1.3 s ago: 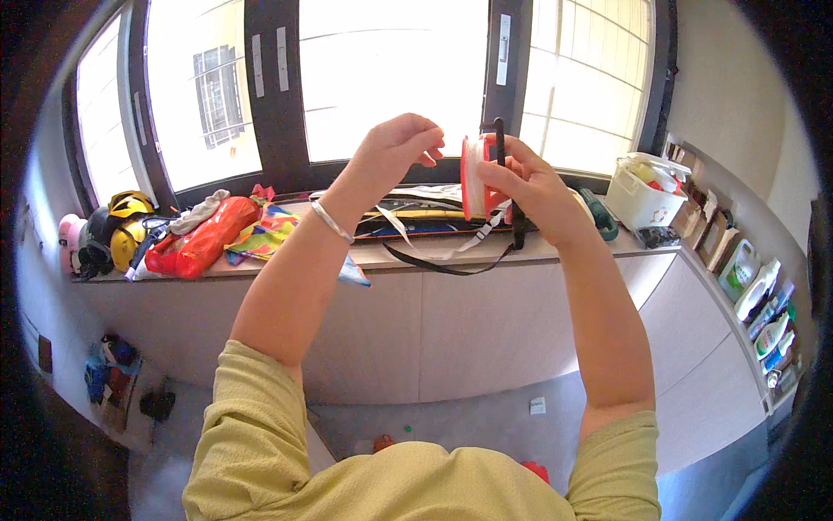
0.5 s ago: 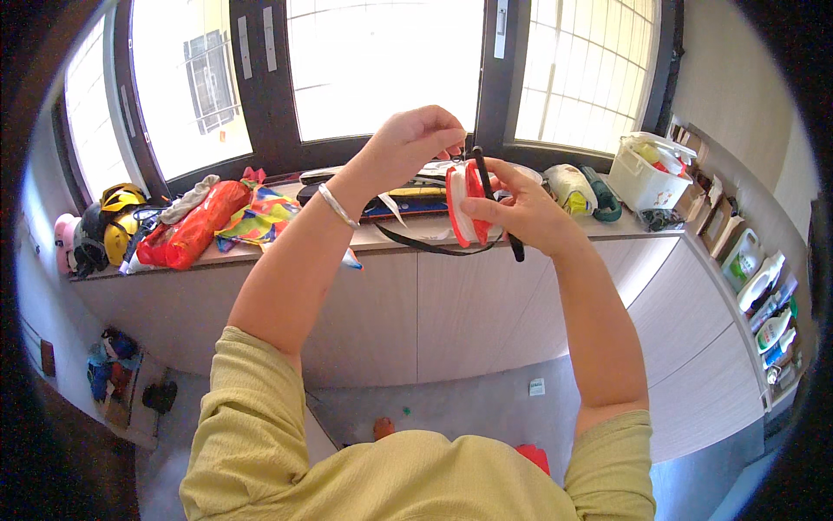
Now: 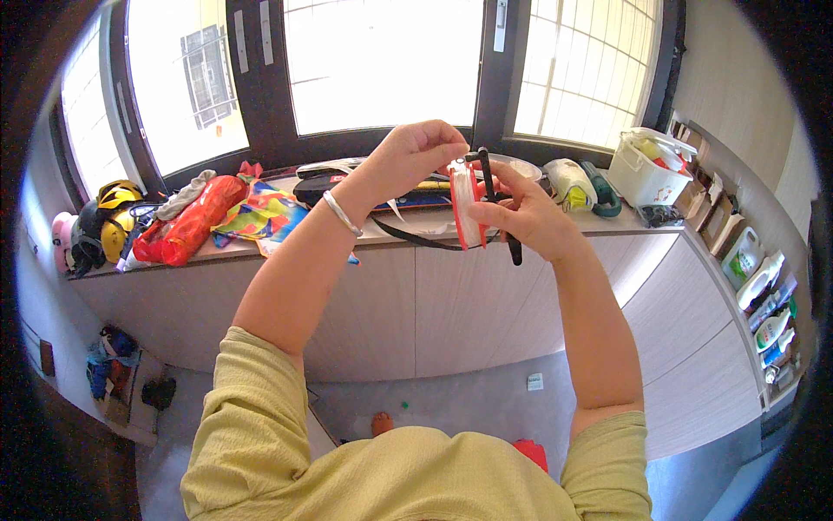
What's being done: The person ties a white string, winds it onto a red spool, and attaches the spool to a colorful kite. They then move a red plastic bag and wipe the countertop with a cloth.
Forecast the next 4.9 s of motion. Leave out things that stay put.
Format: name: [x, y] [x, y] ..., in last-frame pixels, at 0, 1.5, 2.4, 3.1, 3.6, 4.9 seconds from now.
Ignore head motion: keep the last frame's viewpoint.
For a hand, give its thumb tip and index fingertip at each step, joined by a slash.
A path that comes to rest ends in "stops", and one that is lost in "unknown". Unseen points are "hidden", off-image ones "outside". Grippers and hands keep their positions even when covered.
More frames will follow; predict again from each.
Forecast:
red kite spool with white string: [469, 203] [454, 254] [472, 258] [478, 257] [481, 262] [479, 278]
left hand: [462, 150]/[463, 153] [456, 213]/[455, 212] [452, 222]/[449, 218] [467, 239]/[470, 234] [460, 266]/[462, 260] [472, 254]/[474, 248]
right hand: [471, 205]/[471, 173] [459, 292]/[461, 206] [476, 277]/[485, 212] [475, 295]/[499, 210] [474, 301]/[503, 224] [473, 310]/[489, 244]

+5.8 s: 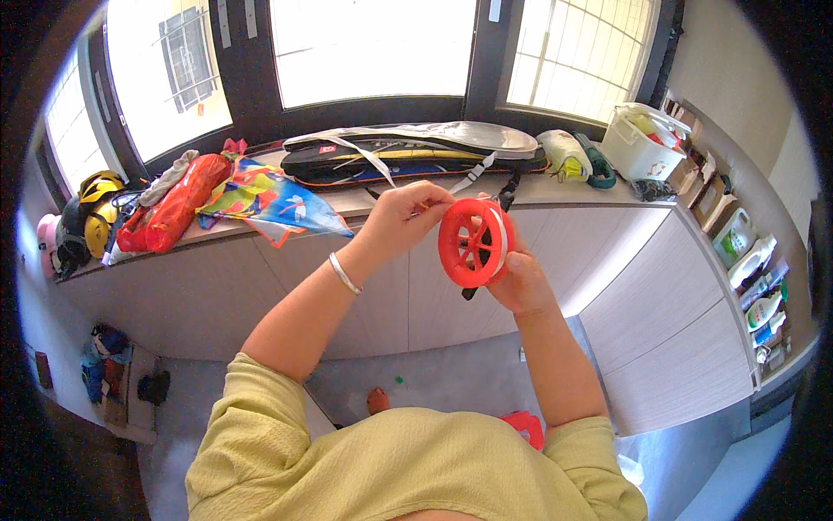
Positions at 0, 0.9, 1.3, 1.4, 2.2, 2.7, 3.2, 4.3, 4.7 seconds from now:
red kite spool with white string: [475, 242] [385, 184] [353, 161] [354, 142] [415, 230] [434, 235] [455, 238] [415, 208] [386, 178]
colorful kite: [271, 203] [271, 203] [252, 193] [255, 191] [298, 221] [297, 225] [292, 208] stops
left hand: [445, 208]/[449, 202] [364, 191]/[363, 187] [319, 162]/[325, 161] [319, 168]/[324, 164] [326, 228]/[334, 210] [337, 213]/[336, 207] [335, 206]/[336, 200] [334, 206]/[340, 200] [327, 197]/[341, 186]
right hand: [505, 253]/[482, 201] [377, 192]/[389, 158] [373, 146]/[356, 137] [380, 130]/[363, 125] [431, 214]/[425, 216] [465, 224]/[439, 217] [493, 226]/[460, 207] [403, 217]/[441, 173] [375, 180]/[400, 155]

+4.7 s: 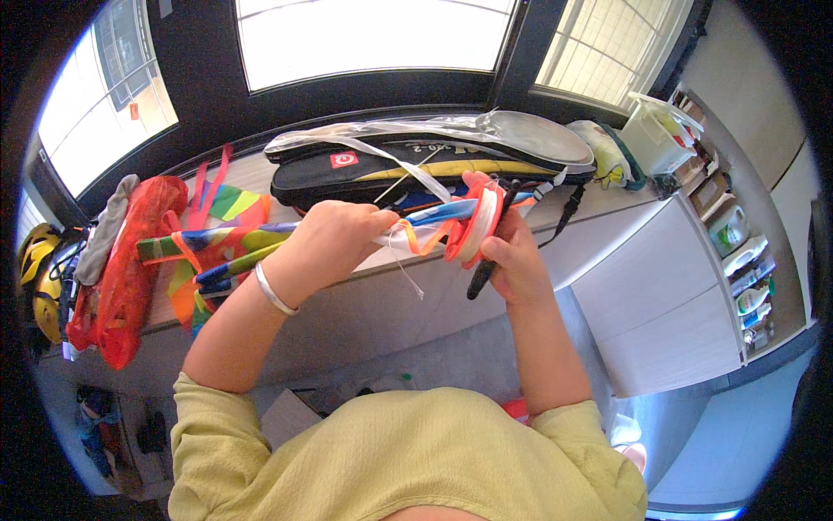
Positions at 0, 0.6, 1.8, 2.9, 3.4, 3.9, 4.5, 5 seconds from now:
red kite spool with white string: [478, 225] [493, 59] [562, 119] [543, 124] [542, 129] [541, 129] [542, 124] [543, 120]
colorful kite: [297, 241] [363, 77] [467, 72] [408, 117] [415, 111] [405, 117] [426, 135] [434, 134]
thin white kite rod: [406, 175] [406, 175] hidden hidden [412, 152] [336, 217] [313, 288] [152, 388]
left hand: [370, 243]/[391, 225] [397, 94]/[382, 82] [448, 111]/[450, 93] [374, 166]/[367, 164] [361, 179]/[361, 175] [204, 325]/[208, 323] [187, 404]/[190, 407] [169, 463]/[168, 463]
right hand: [484, 244]/[479, 179] [559, 125]/[531, 95] [550, 92]/[544, 86] [520, 115]/[513, 113] [514, 113]/[512, 113] [520, 114]/[516, 116] [537, 120]/[523, 111] [541, 127]/[518, 104]

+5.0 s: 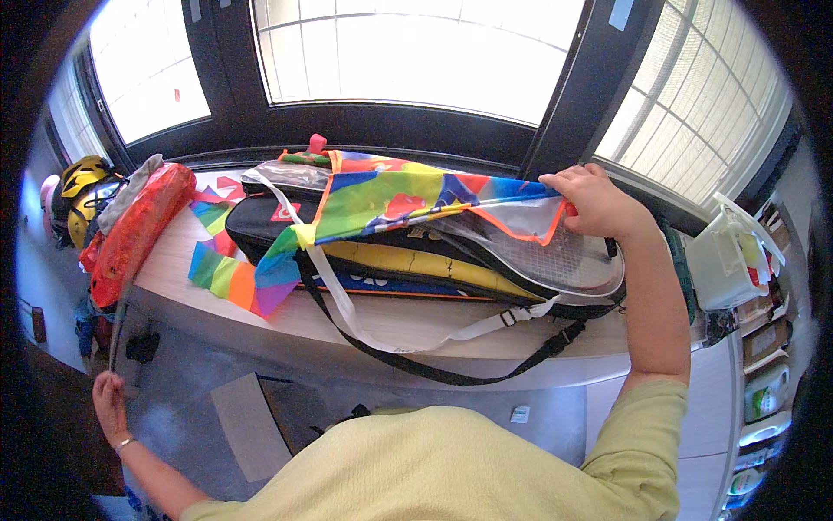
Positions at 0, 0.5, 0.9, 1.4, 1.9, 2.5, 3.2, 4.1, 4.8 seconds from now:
red kite spool with white string: [570, 211] [584, 223] [596, 232] [598, 208] stops
colorful kite: [410, 198] [414, 197] [455, 153] [486, 163] [486, 162] [495, 170] [482, 166] [508, 171] [481, 162]
thin white kite rod: [118, 326] [386, 235] [402, 209] [461, 190] [597, 254] [597, 309] [576, 324] [555, 322] [583, 302]
left hand: [109, 379]/[109, 379] [202, 242]/[205, 242] [218, 216]/[221, 215] [266, 163]/[269, 155] [483, 205]/[468, 200] [500, 203]/[491, 197] [507, 202]/[496, 192] [517, 180]/[509, 175] [486, 171]/[505, 171]
right hand: [569, 218]/[547, 179] [559, 204]/[555, 198] [562, 215]/[554, 196] [611, 241]/[602, 221] [701, 374]/[702, 355] [670, 442]/[676, 422] [622, 474]/[632, 461] [560, 453]/[569, 440] [630, 455]/[636, 443]

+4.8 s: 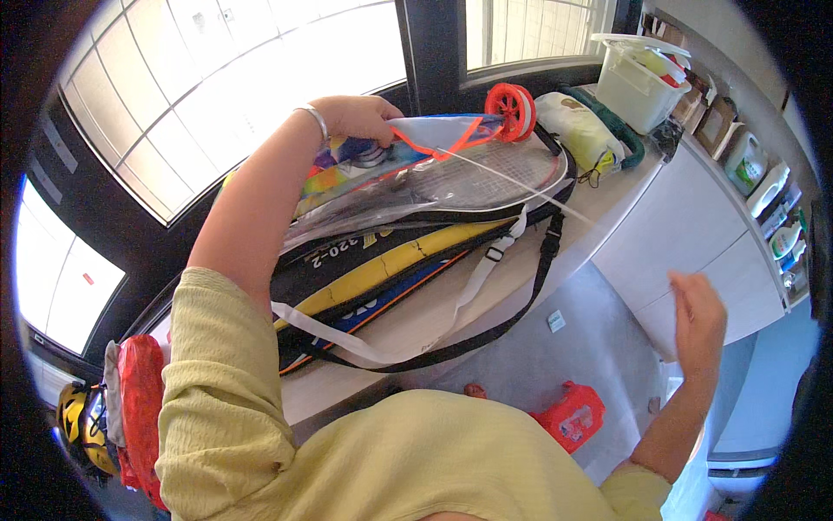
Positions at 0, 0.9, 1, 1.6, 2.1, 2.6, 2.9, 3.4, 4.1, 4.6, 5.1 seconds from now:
colorful kite: [377, 143] [354, 152] [368, 144] [358, 150] [357, 152] [352, 156] [353, 157] [352, 159] [355, 153] [355, 161] [350, 167]
thin white kite rod: [547, 198] [435, 140] [446, 141] [437, 122] [441, 126] [437, 125] [438, 129] [437, 135] [442, 121] [438, 117] [442, 124]
left hand: [386, 148]/[402, 137] [354, 157]/[351, 131] [356, 169]/[353, 157] [346, 171]/[346, 158] [344, 175]/[345, 164] [342, 174]/[341, 165] [343, 174]/[341, 165] [342, 172]/[342, 167] [346, 172]/[341, 166] [353, 169]/[351, 169] [350, 162]/[348, 165]
right hand: [678, 291]/[675, 278] [559, 109]/[554, 106] [557, 107]/[552, 104] [547, 92]/[540, 89] [550, 94]/[543, 90] [555, 91]/[548, 87] [550, 94]/[543, 91] stops

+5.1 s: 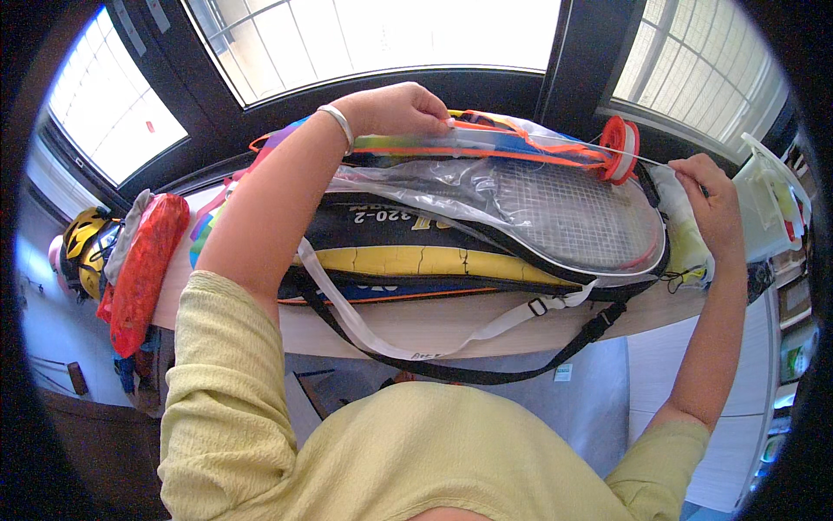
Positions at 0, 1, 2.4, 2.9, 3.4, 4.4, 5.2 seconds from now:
colorful kite: [442, 137] [431, 138] [462, 130] [467, 128] [456, 128] [452, 134] [463, 129]
thin white kite rod: [560, 139] [557, 180] [620, 272] [641, 213] [565, 177] [558, 167] [549, 152]
left hand: [447, 130]/[445, 131] [452, 129]/[442, 131] [473, 117]/[460, 113] [461, 123]/[472, 115] [453, 124]/[454, 120] stops
right hand: [683, 177]/[678, 167] [657, 267]/[653, 246] [545, 183]/[544, 168] [549, 152]/[550, 145] [590, 188]/[587, 179] [557, 162]/[557, 156] [564, 157]/[560, 152]

